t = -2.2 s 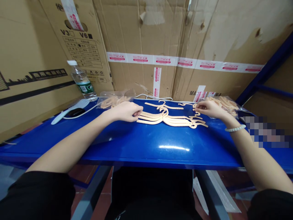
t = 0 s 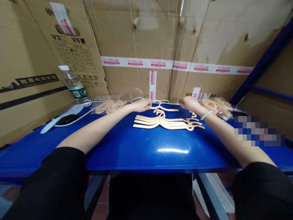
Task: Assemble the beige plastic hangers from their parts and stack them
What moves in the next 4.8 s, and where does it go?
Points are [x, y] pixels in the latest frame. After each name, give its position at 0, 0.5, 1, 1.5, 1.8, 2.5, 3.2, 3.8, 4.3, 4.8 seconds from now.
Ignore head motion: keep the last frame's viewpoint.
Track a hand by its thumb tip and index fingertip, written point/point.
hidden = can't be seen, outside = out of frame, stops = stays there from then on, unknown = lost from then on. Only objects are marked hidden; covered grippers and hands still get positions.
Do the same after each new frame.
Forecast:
beige plastic hanger: [160, 107] [157, 104] [158, 108] [159, 111] [158, 111] [157, 106] [159, 126] stops
small beige hanger arm piece: [179, 103] [194, 104] [191, 104] [188, 108] [191, 107] [198, 102] [194, 128] [196, 122] stops
left hand: [150, 107]/[150, 107] [145, 113]/[148, 112] [146, 116]/[148, 114] [145, 116]/[148, 116] [146, 117]/[148, 116] [149, 118]/[149, 114] [146, 128]/[145, 129] [144, 131]/[146, 128] [150, 135]/[156, 124] [151, 130]/[150, 117]
right hand: [180, 102]/[181, 103] [195, 101]/[193, 101] [184, 112]/[187, 111] [182, 115]/[185, 115] [183, 115]/[186, 115] [189, 108]/[188, 104] [196, 127]/[195, 126] [201, 110]/[197, 108] [192, 112]/[186, 109] [172, 105]/[170, 103]

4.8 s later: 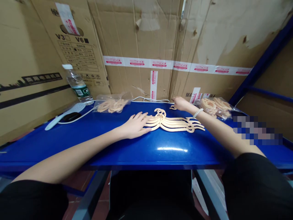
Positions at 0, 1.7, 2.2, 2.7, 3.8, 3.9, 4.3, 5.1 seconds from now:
beige plastic hanger: [160, 125] [164, 119] stops
beige plastic hanger: [160, 123] [165, 118] stops
stack of beige plastic hangers: [161, 119] [164, 114] stops
left hand: [152, 128]/[151, 116] [146, 124]/[151, 118] stops

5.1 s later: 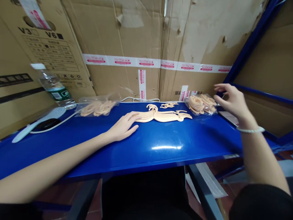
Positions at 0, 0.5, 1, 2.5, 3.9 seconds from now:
small beige hanger arm piece: hidden hidden hidden [165, 106] [136, 115]
right hand: [215, 97]/[214, 88] [243, 130]/[255, 119] [238, 129]/[245, 124] [170, 107]/[164, 106] [151, 129]/[142, 119]

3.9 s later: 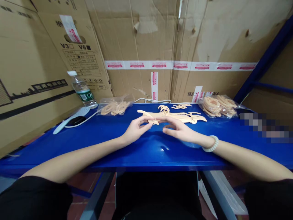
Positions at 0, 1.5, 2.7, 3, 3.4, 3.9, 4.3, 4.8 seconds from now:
beige plastic hanger: [165, 117] [168, 108] [172, 115] [172, 115] [168, 110] [172, 102] [168, 122] [166, 117]
small beige hanger arm piece: [148, 116] [133, 113] [138, 114] [137, 113] [133, 112] [135, 106] [136, 122] [135, 120]
left hand: [153, 124]/[152, 120] [147, 116]/[143, 115] [147, 119]/[142, 119] [146, 119]/[142, 119] [144, 115]/[139, 115] [153, 131]/[154, 130] [155, 137]/[156, 134] [154, 134]/[156, 130]
right hand: [163, 130]/[155, 120] [178, 117]/[180, 115] [179, 119]/[179, 116] [179, 121]/[178, 117] [176, 120]/[178, 117] [179, 113]/[178, 109] [178, 126]/[179, 126] [176, 120]/[175, 121]

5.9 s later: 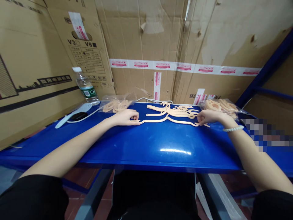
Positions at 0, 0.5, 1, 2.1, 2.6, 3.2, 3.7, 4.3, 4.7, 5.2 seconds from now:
small beige hanger arm piece: hidden hidden hidden hidden hidden hidden [183, 108] [187, 100] [162, 113] [146, 113]
left hand: [141, 124]/[136, 121] [141, 124]/[136, 121] [136, 118]/[135, 118] [133, 119]/[131, 119] [145, 127]/[146, 125] [150, 134]/[153, 135] [151, 135]/[154, 136] [152, 135]/[156, 137] [154, 139]/[163, 125] [152, 121]/[147, 119]
right hand: [201, 125]/[202, 124] [201, 124]/[202, 123] [206, 125]/[205, 124] [206, 125]/[208, 125] [206, 124]/[208, 125] [194, 110]/[187, 109] [189, 111]/[182, 109] [189, 105]/[181, 100] [167, 122]/[161, 113] [164, 129]/[159, 127]

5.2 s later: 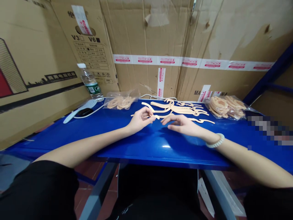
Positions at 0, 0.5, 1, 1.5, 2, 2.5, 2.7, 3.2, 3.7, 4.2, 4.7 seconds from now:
beige plastic hanger: [171, 109] [170, 109] [176, 97] [179, 104] [178, 109] [175, 112] [174, 109] [179, 97] [171, 113] [171, 117] [172, 118]
small beige hanger arm piece: [151, 110] [145, 107] [138, 104] [138, 104] [140, 107] [138, 107] [138, 108] [139, 102] [137, 118] [136, 118] hidden
left hand: [156, 118]/[151, 116] [153, 115]/[144, 112] [148, 107]/[146, 106] [150, 108]/[147, 108] [151, 110]/[147, 110] [149, 113]/[145, 112] [148, 113]/[145, 112] [150, 108]/[150, 107] [157, 138]/[163, 139] [157, 134]/[162, 131] [151, 122]/[154, 118]
right hand: [168, 126]/[163, 123] [182, 113]/[181, 113] [184, 106]/[186, 105] [186, 114]/[188, 112] [186, 114]/[187, 112] [183, 116]/[185, 115] [183, 116]/[184, 115] [185, 110]/[186, 108] [182, 119]/[184, 120] [184, 122]/[183, 122] [190, 121]/[189, 118]

